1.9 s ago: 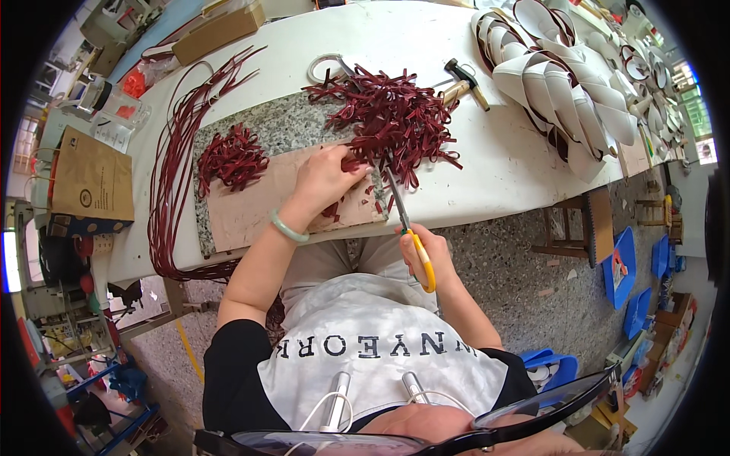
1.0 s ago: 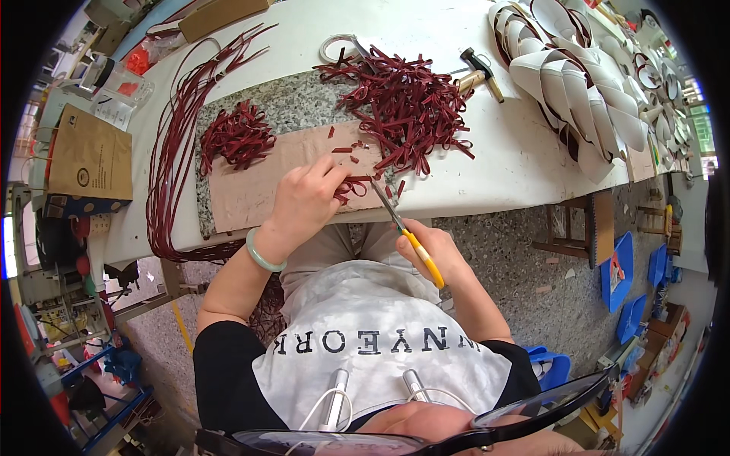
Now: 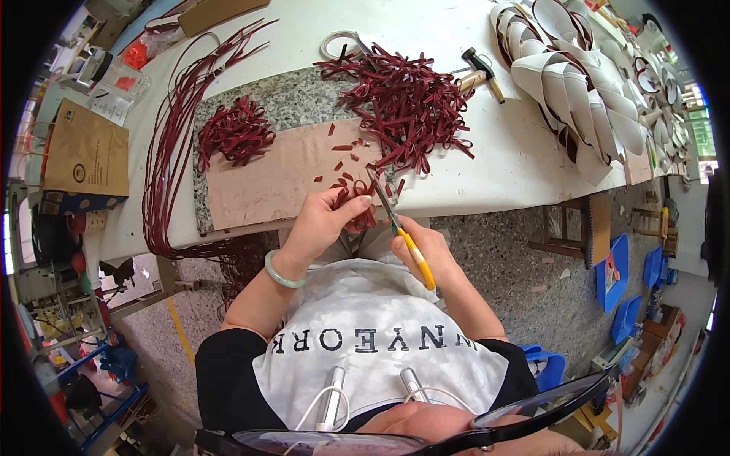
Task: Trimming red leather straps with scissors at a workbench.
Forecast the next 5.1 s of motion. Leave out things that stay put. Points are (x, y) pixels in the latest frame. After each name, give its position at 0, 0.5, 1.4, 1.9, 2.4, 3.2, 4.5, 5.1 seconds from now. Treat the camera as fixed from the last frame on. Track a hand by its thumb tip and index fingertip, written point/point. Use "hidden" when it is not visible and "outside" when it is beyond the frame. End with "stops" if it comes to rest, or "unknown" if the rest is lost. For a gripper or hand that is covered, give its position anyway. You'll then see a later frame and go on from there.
scissors with yellow and green handles: (401, 231) (408, 228) (413, 217) (394, 214) (394, 217) (400, 228) (410, 213) (411, 210)
bunch of red leather bows: (357, 205) (363, 207) (372, 146) (335, 176) (339, 184) (331, 172) (329, 124) hidden
left hand: (363, 200)/(369, 206) (370, 201)/(374, 208) (374, 153)/(373, 142) (349, 179)/(347, 185) (355, 187)/(354, 193) (329, 161)/(340, 160) (351, 131)/(337, 123) (346, 144)/(367, 138)
right hand: (388, 240)/(396, 223) (397, 233)/(397, 233) (405, 219)/(402, 220) (383, 219)/(383, 211) (383, 221)/(383, 217) (391, 235)/(389, 219) (403, 214)/(397, 217) (402, 215)/(400, 213)

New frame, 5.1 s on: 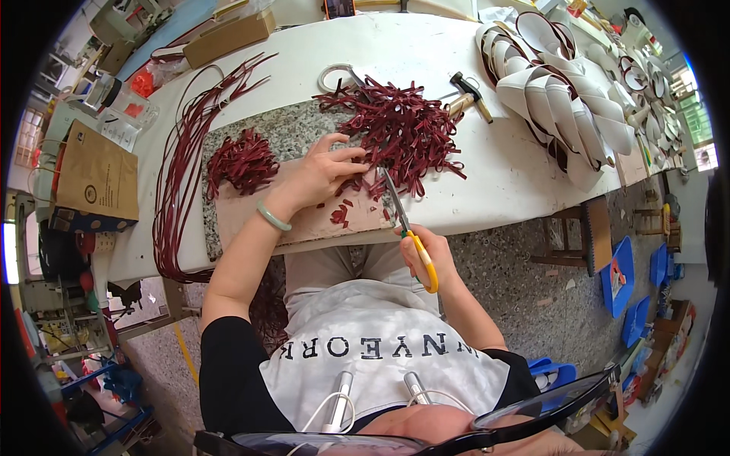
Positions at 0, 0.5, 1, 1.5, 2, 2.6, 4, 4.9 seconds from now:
scissors with yellow and green handles: (409, 233) (400, 231) (386, 242) (409, 236) (432, 249) (429, 250) (407, 251) (432, 239)
red leather bow: (367, 173) (341, 157) (337, 197) (324, 201) (385, 198) (365, 203) (357, 202) (384, 160)
left hand: (346, 173)/(365, 166) (332, 177)/(329, 169) (332, 197)/(338, 192) (318, 201)/(324, 193) (379, 192)/(385, 191) (361, 196)/(368, 192) (349, 199)/(356, 197) (395, 165)/(385, 158)
right hand: (400, 238)/(399, 236) (394, 233)/(389, 234) (383, 242)/(385, 261) (402, 238)/(404, 235) (440, 241)/(418, 260) (430, 251)/(416, 253) (394, 262)/(401, 241) (423, 243)/(421, 243)

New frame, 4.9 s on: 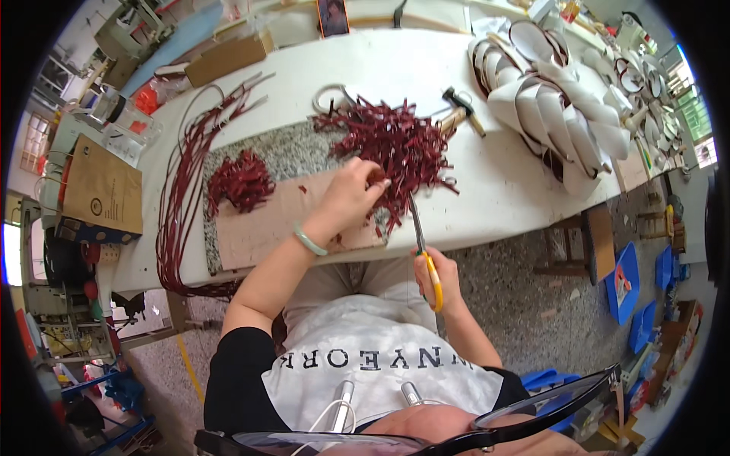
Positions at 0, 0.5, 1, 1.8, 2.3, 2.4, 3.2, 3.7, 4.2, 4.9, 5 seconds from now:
scissors with yellow and green handles: (424, 254) (445, 235) (485, 197) (484, 200) (483, 201) (484, 202) (486, 197) (483, 208) (468, 252) (396, 263) (399, 259)
red leather bow: (375, 178) (321, 244) (217, 383) (315, 380) (384, 368) (381, 374) (327, 365) (291, 264) (276, 207) stops
left hand: (386, 183)/(376, 176) (334, 201)/(335, 202) (231, 421)/(221, 421) (348, 441)/(366, 442) (376, 429)/(389, 452) (376, 431)/(389, 455) (310, 407)/(327, 433) (276, 185)/(263, 156) (389, 226)/(397, 211) (321, 227)/(330, 212) (331, 224)/(334, 201)
right hand: (415, 258)/(414, 258) (449, 237)/(432, 234) (501, 201)/(475, 188) (497, 204)/(474, 186) (494, 207)/(473, 188) (494, 207)/(474, 188) (499, 203)/(476, 186) (492, 216)/(471, 194) (478, 262)/(452, 242) (399, 274)/(381, 262) (399, 266)/(383, 258)

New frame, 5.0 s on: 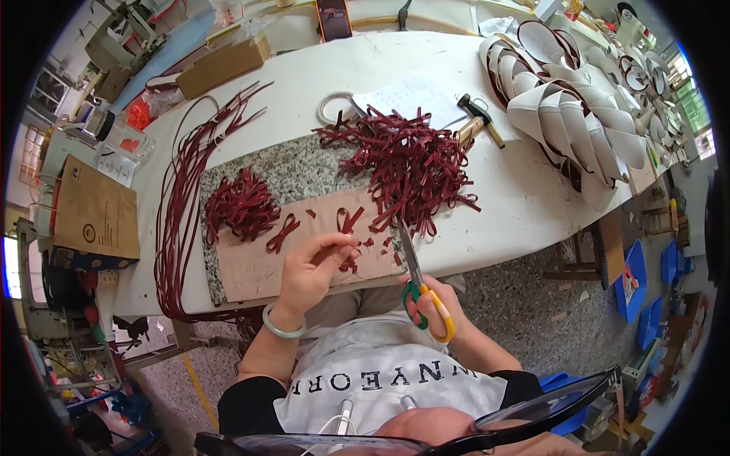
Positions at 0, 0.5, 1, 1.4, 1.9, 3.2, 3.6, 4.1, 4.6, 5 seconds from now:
scissors with yellow and green handles: (420, 286) (411, 282) (408, 283) (417, 286) (412, 285) (420, 272) (422, 274) (435, 280) (423, 280) (437, 275)
red leather bow: (347, 231) (372, 250) (372, 253) (356, 233) (358, 233) (352, 232) (363, 241) (358, 226) (357, 229) (350, 226)
red leather bow: hidden hidden hidden hidden hidden (377, 231) (386, 246) (379, 228) (377, 227) (367, 224)
left hand: (345, 253)/(347, 226) (373, 263)/(372, 238) (371, 264)/(376, 251) (347, 236)/(358, 231) (348, 234)/(353, 230) (371, 237)/(375, 225) (383, 252)/(385, 242) (364, 227)/(371, 216) (368, 230)/(374, 218) (362, 228)/(369, 219)
right hand: (422, 295)/(402, 284) (398, 295)/(399, 274) (393, 297)/(399, 274) (406, 299)/(404, 276) (397, 302)/(404, 275) (413, 280)/(409, 267) (410, 286)/(410, 267) (429, 287)/(419, 275) (409, 296)/(417, 271) (427, 284)/(419, 278)

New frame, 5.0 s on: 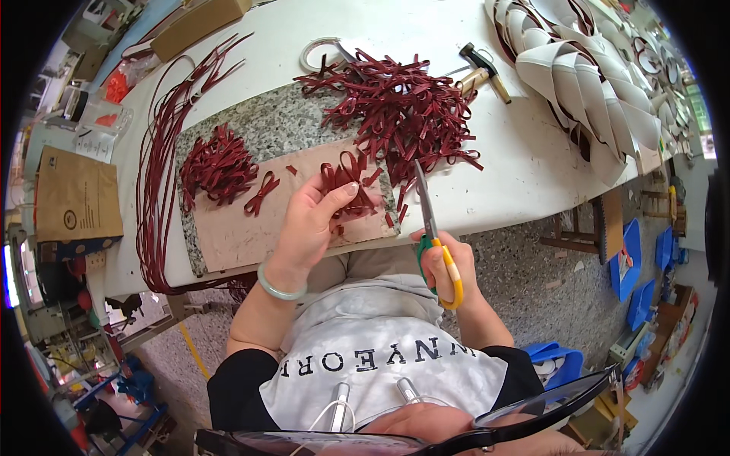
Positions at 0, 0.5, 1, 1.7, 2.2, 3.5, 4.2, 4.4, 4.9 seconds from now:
scissors with yellow and green handles: (435, 241) (435, 235) (426, 243) (414, 254) (421, 253) (423, 244) (420, 239) (432, 231) (430, 238)
red leather bow: hidden (318, 80) (328, 75) (370, 203) (369, 198) (336, 171) hidden hidden hidden
red leather bow: hidden hidden hidden hidden hidden hidden (383, 100) (362, 126) (371, 135)
left hand: (351, 186)/(360, 176) (272, 180)/(268, 154) (326, 97)/(329, 80) (336, 212)/(361, 187) (335, 206)/(346, 195) (353, 179)/(357, 172) (387, 112)/(375, 94) (369, 133)/(364, 117) (380, 152)/(365, 144)
right hand: (424, 251)/(415, 242) (433, 243)/(418, 233) (419, 255)/(410, 239) (401, 273)/(405, 247) (403, 274)/(408, 248) (413, 253)/(408, 249) (417, 248)/(408, 237) (429, 236)/(414, 237) (428, 244)/(412, 238)

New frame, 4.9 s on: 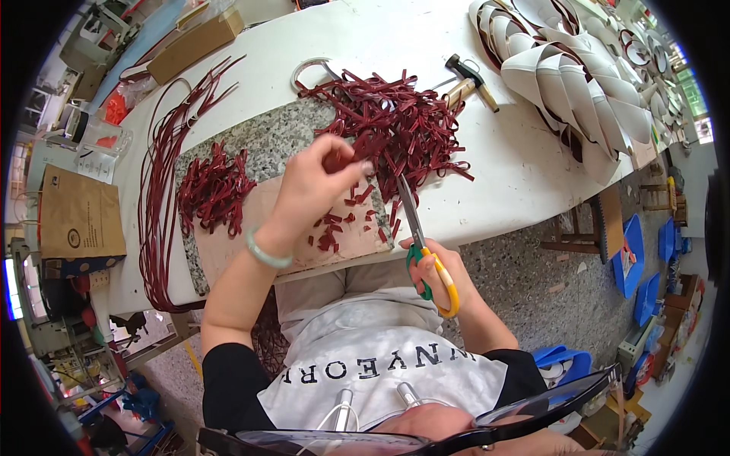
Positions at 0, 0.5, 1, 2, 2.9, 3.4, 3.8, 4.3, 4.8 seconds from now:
scissors with yellow and green handles: (422, 249) (410, 255) (421, 256) (408, 259) (416, 250) (408, 251) (412, 253) (408, 257) (437, 241)
red leather bow: (360, 152) (365, 224) (368, 224) (353, 203) (288, 164) (291, 167) (293, 169) (281, 176) (267, 186)
red leather bow: hidden hidden hidden hidden (315, 92) (313, 115) (313, 115) (343, 114) (388, 274)
left hand: (367, 168)/(353, 162) (377, 235)/(366, 233) (373, 230)/(376, 224) (343, 197)/(353, 198) (304, 100)/(310, 89) (318, 156)/(322, 137) (289, 178)/(292, 163) (339, 111)/(336, 109) (375, 284)/(385, 270)
right hand: (420, 255)/(405, 250) (405, 267)/(395, 250) (414, 266)/(403, 260) (402, 268)/(396, 257) (413, 258)/(402, 248) (400, 263)/(398, 252) (403, 265)/(401, 253) (397, 273)/(394, 258) (417, 265)/(417, 226)

